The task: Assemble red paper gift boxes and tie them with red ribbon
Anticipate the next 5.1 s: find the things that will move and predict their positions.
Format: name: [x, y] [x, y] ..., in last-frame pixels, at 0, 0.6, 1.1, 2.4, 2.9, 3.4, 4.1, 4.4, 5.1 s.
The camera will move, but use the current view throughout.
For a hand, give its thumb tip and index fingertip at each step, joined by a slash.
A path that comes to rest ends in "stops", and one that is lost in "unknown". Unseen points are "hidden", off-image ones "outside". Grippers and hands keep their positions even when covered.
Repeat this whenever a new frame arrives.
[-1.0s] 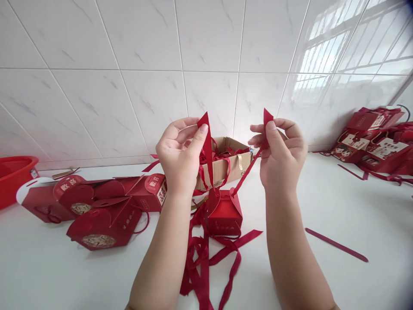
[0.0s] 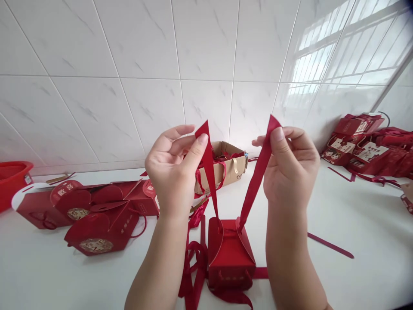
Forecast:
red satin ribbon: [247, 207] [248, 212] [250, 215] [246, 180] [245, 173] [235, 169] [230, 164] [233, 160] [227, 179]
left hand: [207, 136]/[195, 130] [211, 145]/[192, 133] [214, 144]/[197, 135] [245, 157]/[233, 144] [242, 167]/[239, 168] [232, 170]/[229, 168] [230, 165]/[240, 160] [231, 161]/[239, 161] [191, 176]/[194, 179]
right hand: [276, 132]/[274, 137] [273, 141]/[276, 143] [278, 143]/[281, 147] [252, 151]/[234, 156] [246, 147]/[236, 147] [249, 158]/[242, 160] [243, 165]/[233, 162] [246, 160]/[239, 155] [273, 168]/[273, 175]

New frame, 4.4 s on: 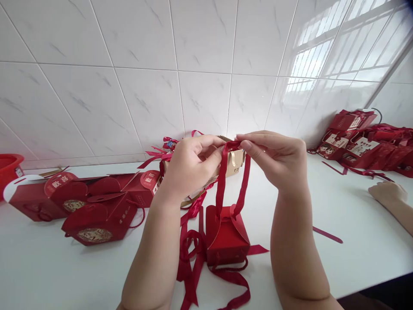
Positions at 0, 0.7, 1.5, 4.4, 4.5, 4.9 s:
small red paper gift box: [227, 236] [227, 236] [226, 230] [235, 233] [236, 236] [236, 237]
red satin ribbon: [230, 147] [224, 167] [212, 186] [225, 196] [224, 193] [237, 174]
left hand: [228, 148]/[236, 149] [188, 164]/[191, 167] [193, 173]/[193, 174] [208, 176]/[220, 173] unknown
right hand: [243, 146]/[236, 141] [268, 155]/[269, 163] [244, 226]/[245, 224] [254, 156]/[247, 161] [252, 156]/[246, 159] [254, 151]/[245, 168]

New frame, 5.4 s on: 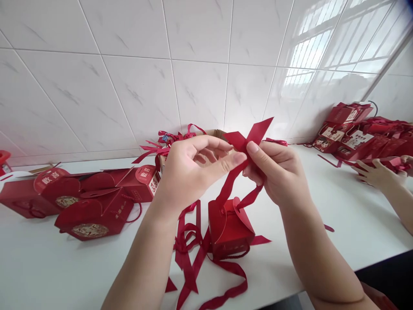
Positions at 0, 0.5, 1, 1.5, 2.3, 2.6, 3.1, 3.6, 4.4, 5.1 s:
small red paper gift box: [230, 229] [231, 228] [231, 228] [232, 228] [238, 227] [235, 228] [233, 226] [233, 226] [233, 226] [225, 201]
red satin ribbon: [237, 165] [249, 166] [237, 167] [241, 179] [241, 185] [235, 196] [231, 205] [232, 210] [231, 211] [224, 186]
left hand: [243, 157]/[233, 153] [241, 165]/[246, 167] [230, 165]/[228, 171] [249, 152]/[249, 176] [206, 160]/[208, 165] [189, 175]/[188, 179] [173, 191]/[172, 194] [173, 194]/[169, 201] [173, 196]/[168, 200] [165, 166]/[161, 170]
right hand: [249, 145]/[248, 173] [250, 142]/[233, 151] [245, 164]/[261, 184] [247, 177]/[233, 183] [281, 193]/[269, 202] [294, 206]/[284, 215] [305, 201]/[306, 214] [313, 218]/[322, 230] [315, 226]/[328, 236] [297, 185]/[297, 195]

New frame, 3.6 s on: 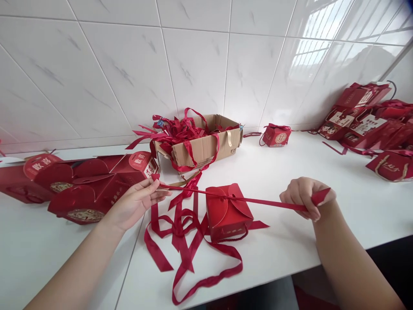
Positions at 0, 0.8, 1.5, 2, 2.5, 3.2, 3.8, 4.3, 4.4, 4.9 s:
small red paper gift box: [228, 213] [228, 212] [220, 188] [219, 189] [218, 188] [216, 187] [215, 189] stops
red satin ribbon: [227, 197] [227, 198] [220, 172] [220, 174] [221, 175] [226, 169] [219, 163] [217, 166] [218, 167] [215, 169]
left hand: [165, 181]/[160, 187] [166, 183]/[162, 187] [156, 151]/[153, 156] [165, 168]/[165, 156] [220, 188]/[208, 173] [212, 189]/[209, 173] [227, 167]/[217, 171] [213, 160]/[213, 164] [212, 161]/[213, 164] [203, 175]/[204, 175]
right hand: [313, 205]/[321, 217] [314, 214]/[326, 223] [298, 171]/[297, 182] [280, 152]/[282, 149] [230, 179]/[233, 173] [236, 168]/[229, 165] [223, 156]/[219, 147] [216, 174]/[213, 171] [215, 175]/[215, 176] [215, 174]/[213, 176]

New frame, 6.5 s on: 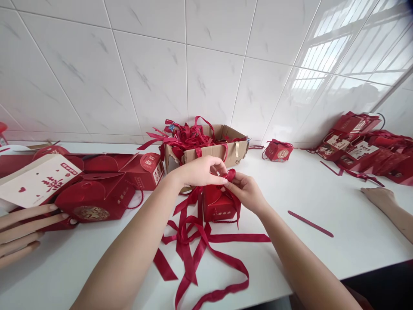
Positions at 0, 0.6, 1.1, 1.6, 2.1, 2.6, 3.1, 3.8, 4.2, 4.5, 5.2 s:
small red paper gift box: [221, 201] [221, 201] [220, 202] [220, 202] [220, 202] [217, 204] [218, 203] [220, 203] [220, 203] [219, 203] [222, 213]
red satin ribbon: [228, 177] [227, 178] [225, 178] [227, 181] [227, 179] [227, 184] [227, 182] [226, 180] [226, 180] [229, 184] [227, 188]
left hand: [229, 182]/[225, 176] [224, 178]/[223, 174] [228, 183]/[226, 173] [226, 182]/[227, 177] [225, 182]/[225, 176] [226, 180]/[227, 175] [231, 179]/[229, 174] [223, 185]/[223, 186] [219, 185]/[221, 187] [218, 185]/[221, 187] [218, 190]/[221, 191]
right hand: [224, 182]/[221, 182] [225, 179]/[235, 176] [225, 180]/[225, 181] [226, 185]/[222, 180] [227, 185]/[225, 177] [228, 182]/[232, 180] [225, 182]/[233, 179] [227, 180]/[231, 178] [226, 181]/[229, 177] [233, 173]/[234, 176] [237, 188]/[226, 183]

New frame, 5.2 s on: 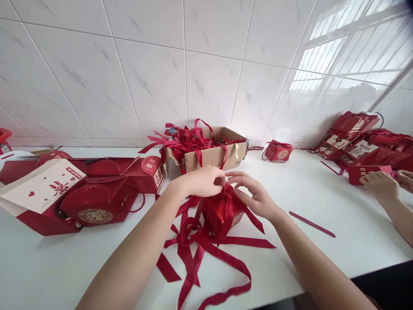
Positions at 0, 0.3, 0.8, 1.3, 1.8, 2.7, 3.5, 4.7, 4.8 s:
left hand: [219, 191]/[222, 192] [222, 189]/[222, 190] [219, 195]/[222, 191] [227, 194]/[225, 196] [224, 194]/[222, 196] [223, 194]/[221, 193] [237, 189]/[219, 194] [234, 193]/[228, 195] [233, 191]/[227, 194]
right hand: [237, 189]/[227, 184] [239, 197]/[223, 200] [237, 199]/[223, 202] [236, 186]/[228, 186] [237, 185]/[236, 191] [239, 183]/[238, 191] [236, 187]/[233, 193] [241, 184]/[246, 192] [242, 188]/[253, 196]

